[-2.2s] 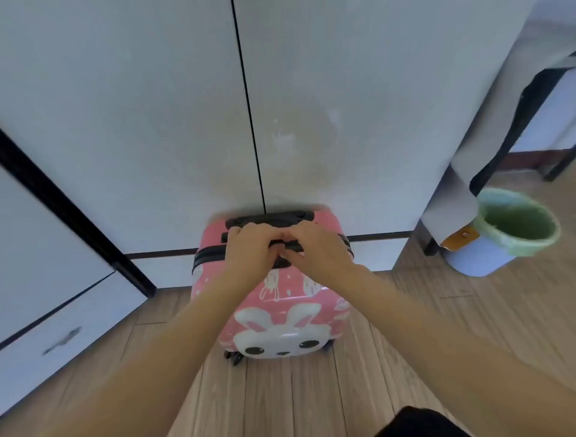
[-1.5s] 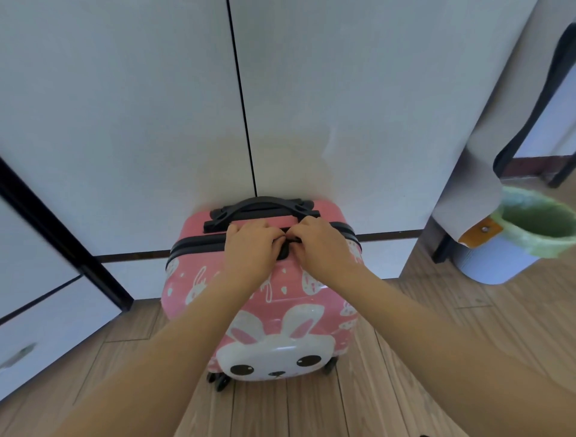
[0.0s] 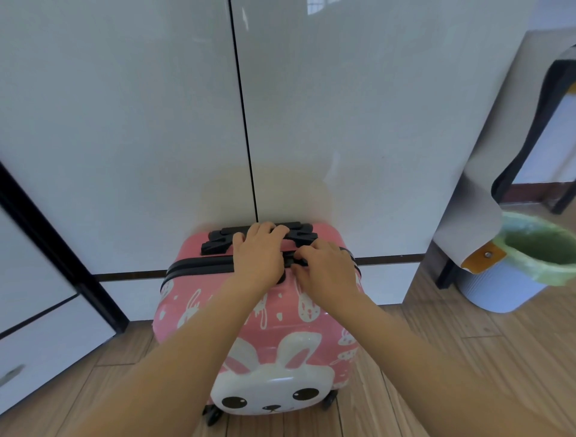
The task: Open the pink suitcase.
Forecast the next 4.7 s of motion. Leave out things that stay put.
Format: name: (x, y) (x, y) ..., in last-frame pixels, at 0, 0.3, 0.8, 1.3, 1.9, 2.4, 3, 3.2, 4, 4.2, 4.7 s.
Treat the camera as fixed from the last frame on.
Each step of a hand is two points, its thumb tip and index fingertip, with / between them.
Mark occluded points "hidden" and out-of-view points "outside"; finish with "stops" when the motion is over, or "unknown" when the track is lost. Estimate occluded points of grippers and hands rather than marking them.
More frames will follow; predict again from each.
pink bunny suitcase: (264, 317) (264, 317) (264, 317) (260, 320) (264, 319) (254, 332) (268, 337) (277, 336) (267, 363) (265, 366) (308, 384)
left hand: (274, 244)/(285, 220) (279, 248)/(264, 223) (276, 252)/(268, 220) (297, 261)/(301, 252) (282, 274)/(265, 263) (273, 284)/(261, 273) (271, 309)/(259, 292) (272, 301)/(262, 289) (257, 325)/(248, 304) (251, 325)/(241, 285) (304, 346)/(298, 320)
right hand: (293, 258)/(295, 250) (287, 261)/(297, 253) (269, 279)/(285, 258) (309, 270)/(303, 259) (266, 241)/(256, 229) (255, 243)/(252, 235) (275, 251)/(272, 240) (281, 255)/(279, 245) (281, 294)/(278, 271) (282, 300)/(272, 268) (344, 310)/(333, 291)

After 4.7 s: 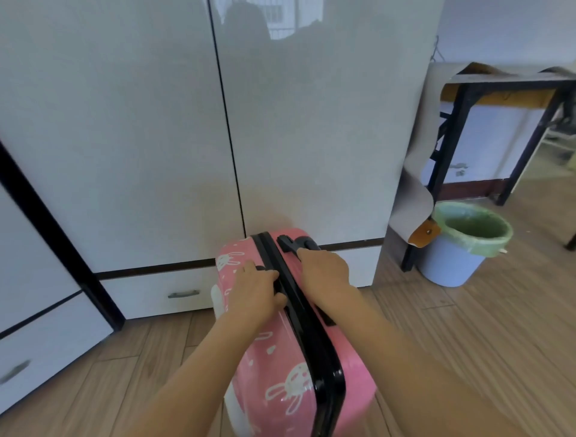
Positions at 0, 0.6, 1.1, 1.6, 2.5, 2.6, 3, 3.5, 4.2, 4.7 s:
pink bunny suitcase: (290, 335) (385, 344) (403, 351) (392, 361) (406, 368) (406, 367) (405, 372) (403, 368) (416, 379) (418, 380)
left hand: (282, 291)/(277, 276) (402, 281)/(398, 270) (464, 311)/(443, 278) (460, 323)/(439, 299) (491, 366)/(463, 338) (494, 367)/(466, 338) (511, 385)/(480, 353) (517, 402)/(480, 384) (500, 389)/(493, 363) (443, 388)/(423, 348)
right hand: (310, 265)/(303, 253) (435, 270)/(419, 261) (472, 305)/(471, 310) (470, 316)/(456, 326) (491, 336)/(475, 352) (495, 338)/(481, 354) (505, 360)/(491, 369) (505, 361)/(497, 357) (479, 329)/(486, 309) (430, 373)/(424, 344)

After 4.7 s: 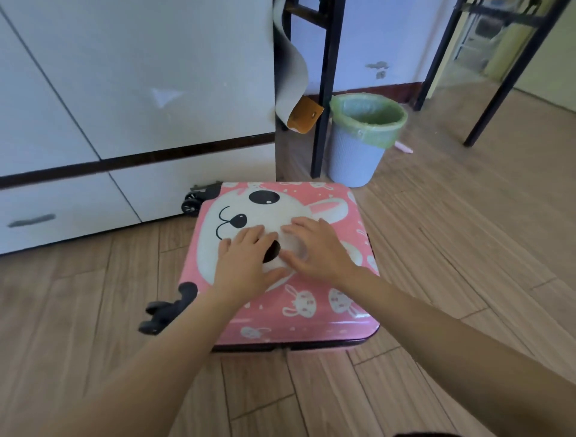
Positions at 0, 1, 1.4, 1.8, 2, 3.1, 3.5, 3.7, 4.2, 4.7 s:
left hand: (290, 261)/(278, 227) (287, 289)/(302, 267) (292, 306)/(308, 289) (283, 331)/(291, 326) (291, 350)/(282, 359) (303, 326)/(316, 301) (298, 325)/(313, 301) (297, 327)/(314, 300) (298, 323)/(312, 300) (302, 333)/(315, 298)
right hand: (281, 250)/(283, 225) (293, 295)/(288, 295) (302, 315)/(302, 317) (290, 350)/(296, 356) (285, 358)/(299, 363) (283, 368)/(298, 361) (285, 380)/(298, 375) (280, 371)/(293, 371) (273, 349)/(287, 353) (287, 361)/(297, 372)

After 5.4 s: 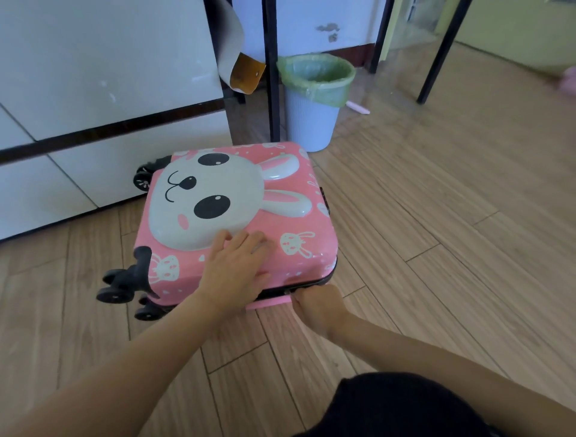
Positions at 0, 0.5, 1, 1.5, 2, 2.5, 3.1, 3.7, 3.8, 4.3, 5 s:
pink bunny suitcase: (235, 222) (237, 222) (222, 228) (210, 234) (205, 237) (198, 241) (189, 251) (191, 250) (190, 252) (181, 260) (177, 265)
left hand: (259, 275)/(266, 245) (305, 278)/(327, 256) (312, 273)/(311, 275) (294, 281)/(289, 285) (280, 290)/(270, 295) (280, 271)/(286, 222) (259, 290)/(277, 238) (285, 250)/(292, 208) (278, 259)/(289, 212) (263, 283)/(277, 234) (290, 261)/(300, 224)
right hand: (309, 323)/(311, 316) (312, 326)/(312, 319) (308, 338)/(310, 336) (308, 350)/(305, 348) (303, 342)/(312, 337) (288, 339)/(294, 334) (301, 320)/(307, 311) (307, 320)/(310, 310) (307, 318)/(310, 310) (312, 303)/(313, 299) (324, 300)/(323, 294)

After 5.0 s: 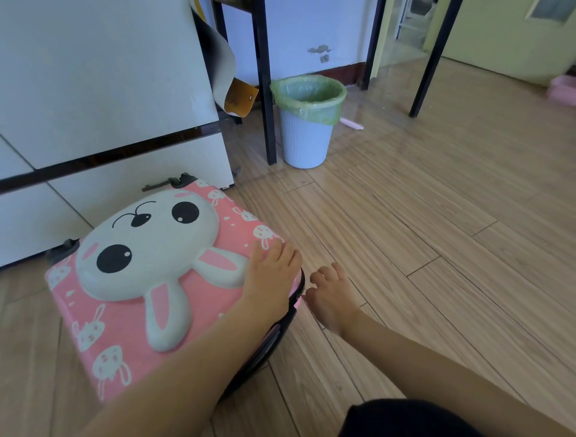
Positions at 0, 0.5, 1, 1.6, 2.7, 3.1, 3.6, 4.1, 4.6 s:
pink bunny suitcase: (173, 290) (167, 294) (158, 304) (140, 313) (127, 316) (114, 323) (114, 319) (116, 318) (133, 312)
left hand: (287, 282)/(296, 243) (273, 308)/(278, 273) (268, 315)/(276, 299) (252, 323)/(248, 331) (247, 319)/(241, 298) (225, 364)/(223, 334) (230, 326)/(228, 298) (240, 338)/(231, 295) (245, 349)/(242, 277)
right hand: (323, 320)/(322, 314) (325, 321)/(324, 312) (310, 315)/(311, 314) (286, 313)/(289, 313) (258, 303)/(275, 311) (252, 314)/(267, 319) (258, 311)/(267, 316) (271, 318)/(260, 316) (281, 310)/(272, 308)

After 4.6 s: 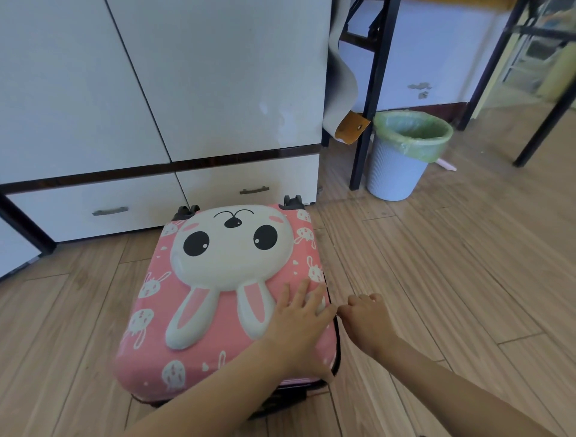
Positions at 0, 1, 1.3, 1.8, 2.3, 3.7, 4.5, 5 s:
pink bunny suitcase: (229, 301) (235, 301) (244, 300) (248, 299) (242, 293) (247, 286) (263, 277) (262, 277)
left hand: (329, 369)/(335, 297) (327, 359)/(338, 285) (341, 347)/(343, 277) (361, 333)/(341, 283) (271, 297)/(269, 290) (258, 337)/(281, 295) (316, 313)/(313, 274) (291, 273)/(288, 234)
right hand: (356, 339)/(349, 334) (353, 309)/(351, 310) (356, 295)/(352, 307) (348, 274)/(338, 277) (290, 303)/(301, 293) (305, 312)/(319, 284) (302, 317)/(319, 292) (284, 317)/(319, 300)

